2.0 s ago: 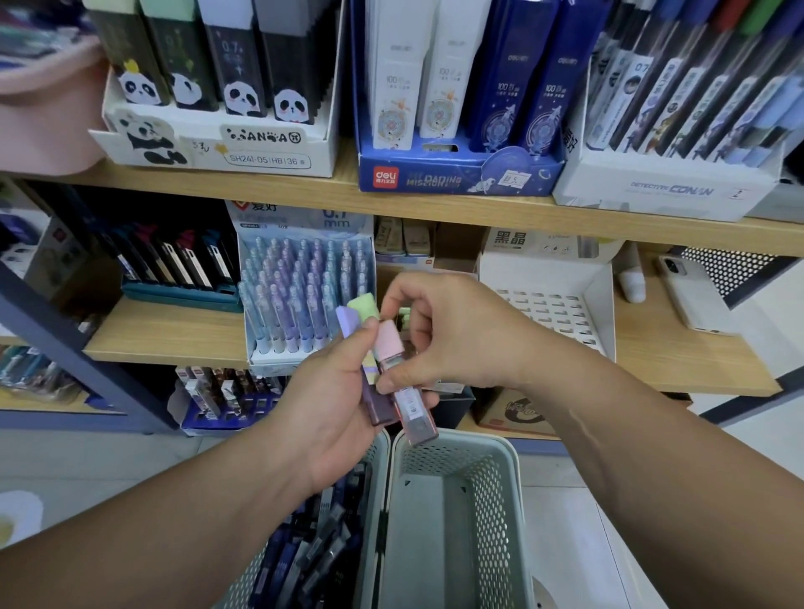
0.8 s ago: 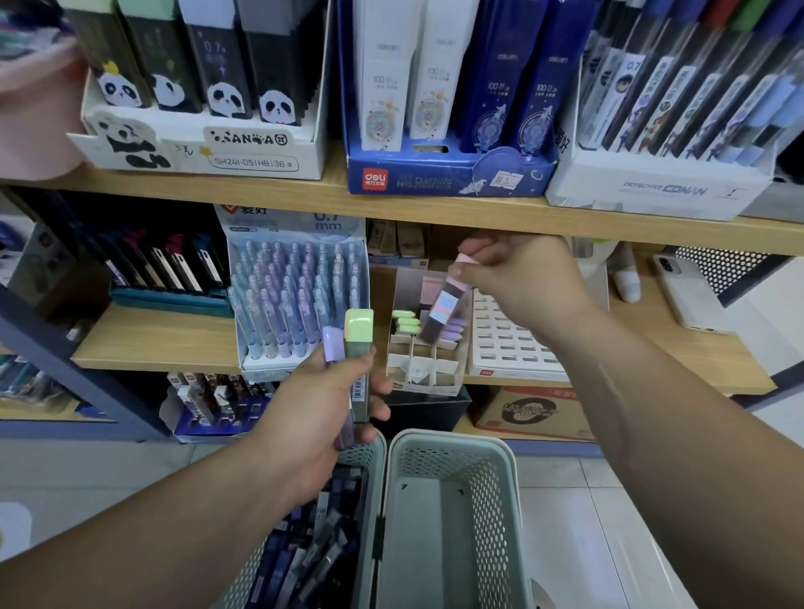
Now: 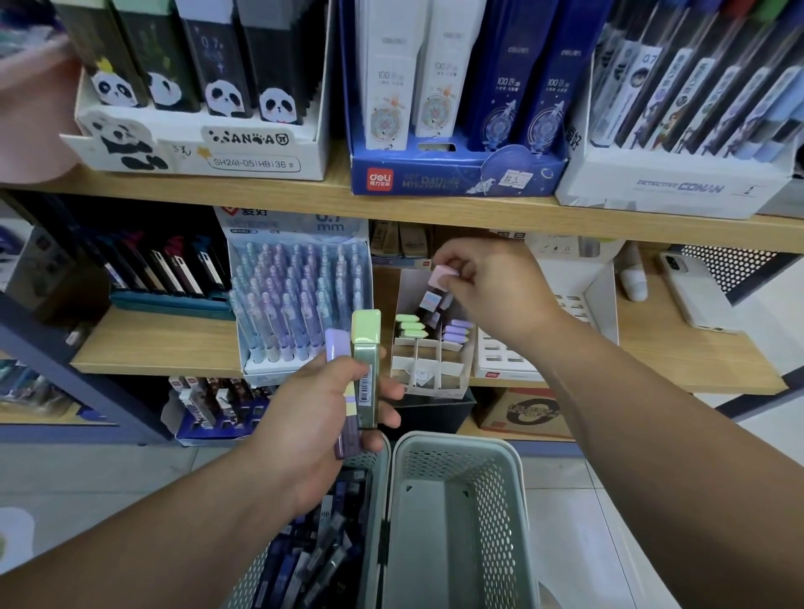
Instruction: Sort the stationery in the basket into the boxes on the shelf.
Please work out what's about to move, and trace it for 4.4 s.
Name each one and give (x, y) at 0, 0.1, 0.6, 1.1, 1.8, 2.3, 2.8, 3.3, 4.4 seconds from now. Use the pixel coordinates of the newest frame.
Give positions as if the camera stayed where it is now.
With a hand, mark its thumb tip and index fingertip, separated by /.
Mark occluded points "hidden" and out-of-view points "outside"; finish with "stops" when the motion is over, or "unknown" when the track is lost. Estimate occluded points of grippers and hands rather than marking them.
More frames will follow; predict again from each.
pink-capped pencil lead case: (433, 296) (437, 291) (437, 303) (433, 306) (436, 312) (436, 312) (438, 307) (445, 320) (445, 320)
green-capped pencil lead case: (366, 368) (364, 368) (364, 368) (363, 366) (367, 366) (367, 365) (378, 367) (420, 357) (479, 311)
purple-capped pencil lead case: (345, 392) (344, 392) (345, 392) (343, 391) (349, 390) (348, 390) (358, 390) (392, 375) (382, 374)
bunch of purple-capped lead cases: (457, 333) (457, 333) (457, 333) (457, 333) (459, 303) (454, 293) (458, 296) (464, 302) (464, 302)
left hand: (364, 364)/(383, 356) (362, 364)/(382, 354) (363, 363)/(381, 354) (361, 361)/(379, 350) (367, 359)/(381, 353) (368, 358)/(382, 353) (373, 358)/(395, 358) (421, 354)/(424, 348) (405, 346)/(414, 347)
right hand: (441, 275)/(432, 265) (451, 265)/(438, 252) (446, 293)/(444, 274) (437, 291)/(452, 293) (454, 296)/(450, 286) (458, 294)/(454, 286) (435, 305)/(434, 294) (463, 304)/(455, 309) (476, 293)/(482, 289)

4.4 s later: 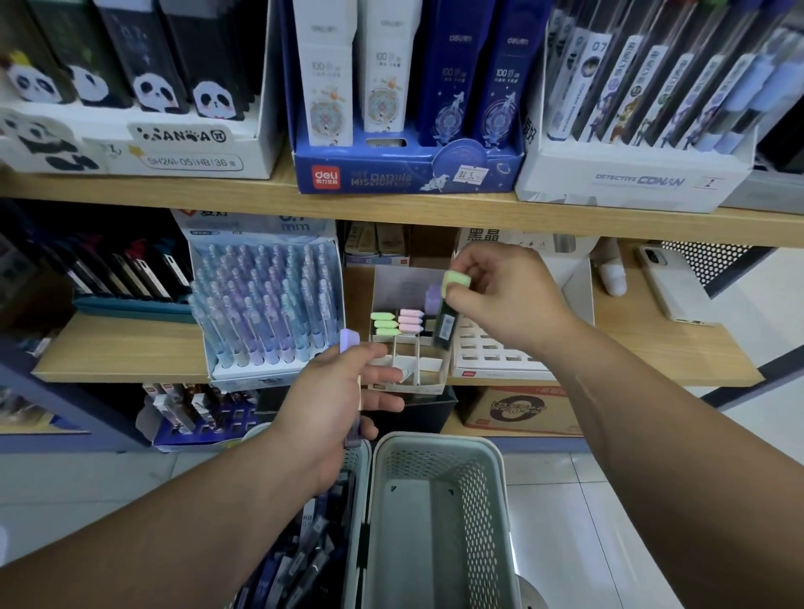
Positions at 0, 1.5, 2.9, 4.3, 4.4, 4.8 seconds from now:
green-capped pencil lead case: (448, 310) (380, 285) (378, 305) (381, 319) stops
purple-capped pencil lead case: (352, 377) (341, 366) (355, 357) (382, 351) stops
left hand: (374, 348)/(385, 348) (330, 348)/(366, 356) (347, 344)/(362, 344) (381, 349)/(384, 336) (383, 351)/(386, 331) (387, 354)/(380, 310)
right hand: (445, 292)/(452, 288) (387, 283)/(393, 278) (383, 282)/(385, 278) (395, 323)/(404, 332) (401, 330)/(403, 330) (404, 315)/(409, 325)

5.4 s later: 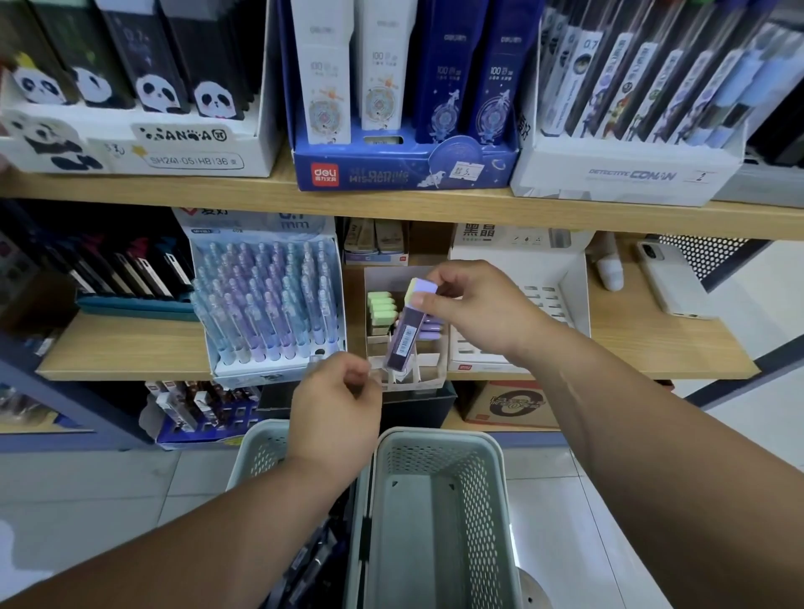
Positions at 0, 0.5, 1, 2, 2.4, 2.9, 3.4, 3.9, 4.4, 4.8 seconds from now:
purple-capped pencil lead case: (408, 328) (455, 315) (448, 298) (427, 302) (424, 306) (422, 307) (418, 302) (410, 292) stops
small white divided display box: (406, 339) (405, 336) (402, 332) (398, 334) (399, 333) (401, 331) (402, 327) (390, 316) (400, 326) (400, 326)
left hand: (371, 374)/(374, 370) (377, 374)/(366, 364) (369, 369)/(360, 358) (364, 373)/(362, 372) (361, 369)/(365, 376) (398, 351)/(400, 299) (398, 332)/(398, 284) (385, 387)/(386, 362) (302, 421)/(308, 401) (198, 545)/(187, 524)
right hand: (413, 296)/(421, 303) (453, 286)/(451, 281) (458, 266)/(457, 273) (440, 276)/(424, 271) (431, 286)/(417, 272) (429, 292)/(412, 278) (431, 288)/(422, 268) (418, 279)/(414, 264) (425, 331)/(424, 296) (320, 521)/(333, 505)

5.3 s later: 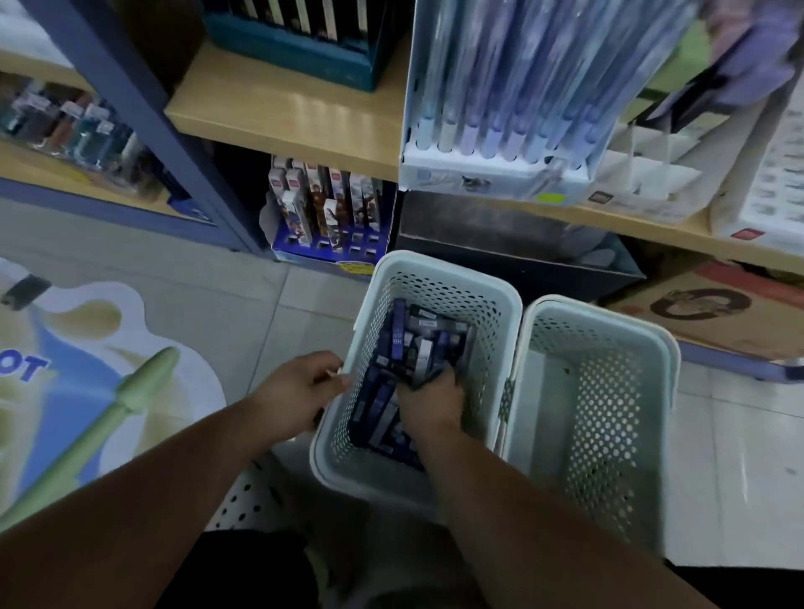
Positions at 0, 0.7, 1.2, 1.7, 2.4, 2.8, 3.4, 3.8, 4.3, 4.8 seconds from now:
blue pencil lead case: hidden hidden hidden hidden hidden hidden hidden (381, 357) (409, 328) outside
blue pencil lead case: hidden hidden hidden hidden hidden hidden (408, 385) (444, 387) (542, 372) outside
bunch of dark lead cases and pens: hidden hidden hidden (396, 340) (381, 368) (377, 376) (404, 401) (439, 408) (537, 400) outside
left hand: (350, 376)/(337, 389) (350, 376)/(332, 388) (350, 375)/(337, 389) (350, 374)/(337, 387) (351, 374)/(339, 386) (351, 373)/(340, 385) (348, 357)/(337, 350) (387, 365)/(426, 348) (404, 342)/(399, 351) outside/(803, 291)
right hand: (399, 381)/(446, 364) (403, 357)/(454, 360) (407, 370)/(450, 355) (374, 354)/(389, 339) (363, 379)/(376, 368) (357, 385)/(365, 369) (384, 405)/(386, 388) (424, 422)/(397, 403) (518, 415)/(474, 385) outside

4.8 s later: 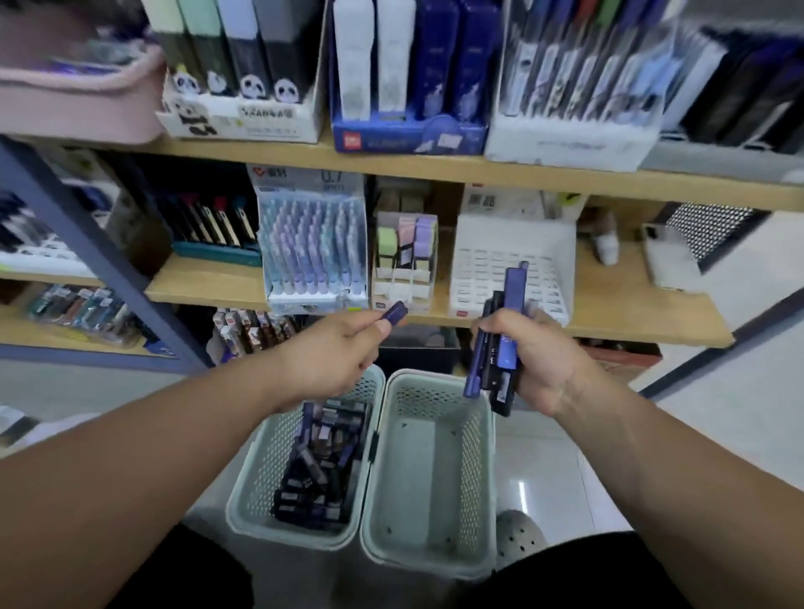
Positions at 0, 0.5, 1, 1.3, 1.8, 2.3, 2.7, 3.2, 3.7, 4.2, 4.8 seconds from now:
blue pencil lead case: (391, 316) (485, 289) (462, 281) (477, 271) (480, 254) (486, 252) (487, 247) (486, 253) (503, 246) stops
blue pencil lead case: (476, 364) (535, 316) (525, 354) (546, 375) (542, 368) (536, 362) (535, 358) (534, 347) (522, 313) (506, 289) (487, 265)
blue pencil lead case: (510, 319) (570, 280) (534, 314) (546, 330) (549, 322) (548, 319) (549, 314) (553, 308) (554, 293) (552, 295) (552, 300)
bunch of dark lead cases and pens: (501, 345) (561, 306) (542, 333) (561, 350) (561, 341) (559, 339) (558, 334) (560, 329) (548, 315) (548, 317) (550, 323)
left hand: (386, 321)/(402, 330) (460, 290)/(473, 298) (450, 296)/(438, 292) (449, 262)/(458, 265) (464, 247)/(466, 242) (469, 246)/(468, 235) (472, 241)/(471, 235) (468, 245)/(468, 241) (519, 326)/(520, 320) (483, 292)/(491, 283) (475, 244)/(484, 241)
right hand: (474, 329)/(477, 313) (538, 288)/(546, 272) (514, 317)/(519, 301) (529, 334)/(533, 312) (533, 327)/(538, 315) (533, 327)/(534, 317) (531, 319)/(532, 311) (532, 311)/(541, 302) (527, 292)/(537, 284) (527, 294)/(528, 286) (527, 305)/(530, 296)

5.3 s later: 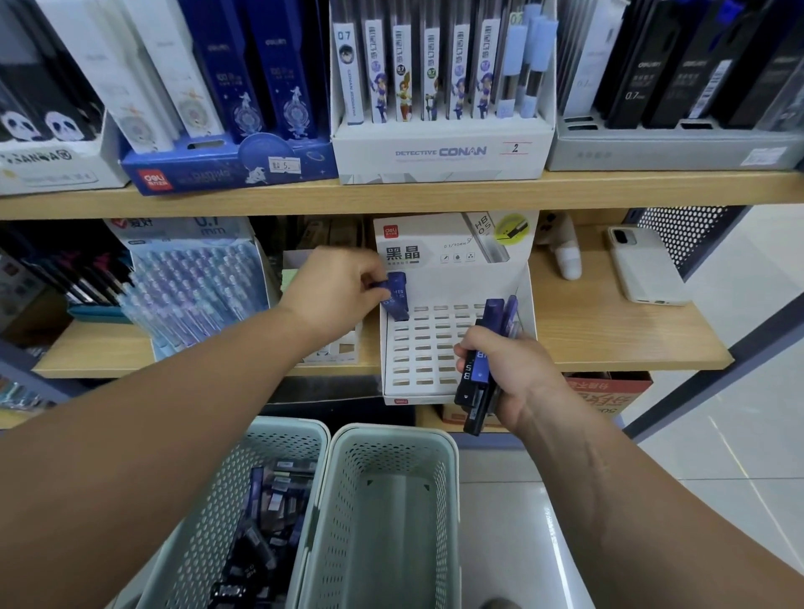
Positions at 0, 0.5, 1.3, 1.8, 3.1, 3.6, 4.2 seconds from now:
blue pencil lead case: (486, 340) (485, 336) (424, 307) (417, 352) (399, 311) stops
black HB 0.5 lead case: (469, 373) (465, 366) (465, 351) (458, 361) (470, 352) (468, 334) (403, 274)
bunch of dark lead cases and pens: (487, 367) (485, 362) (476, 353) (472, 353) (486, 352) (487, 345) (497, 355)
left hand: (384, 290)/(379, 284) (390, 286)/(402, 278) (402, 282)/(395, 284) (409, 353)/(413, 348) (393, 296)/(397, 280) (457, 365)/(450, 367) (390, 265)/(393, 254)
right hand: (460, 348)/(462, 338) (454, 341)/(459, 333) (445, 300)/(445, 309) (428, 327)/(453, 315) (449, 311)/(462, 310) (462, 291)/(468, 297) (463, 316)/(477, 317)

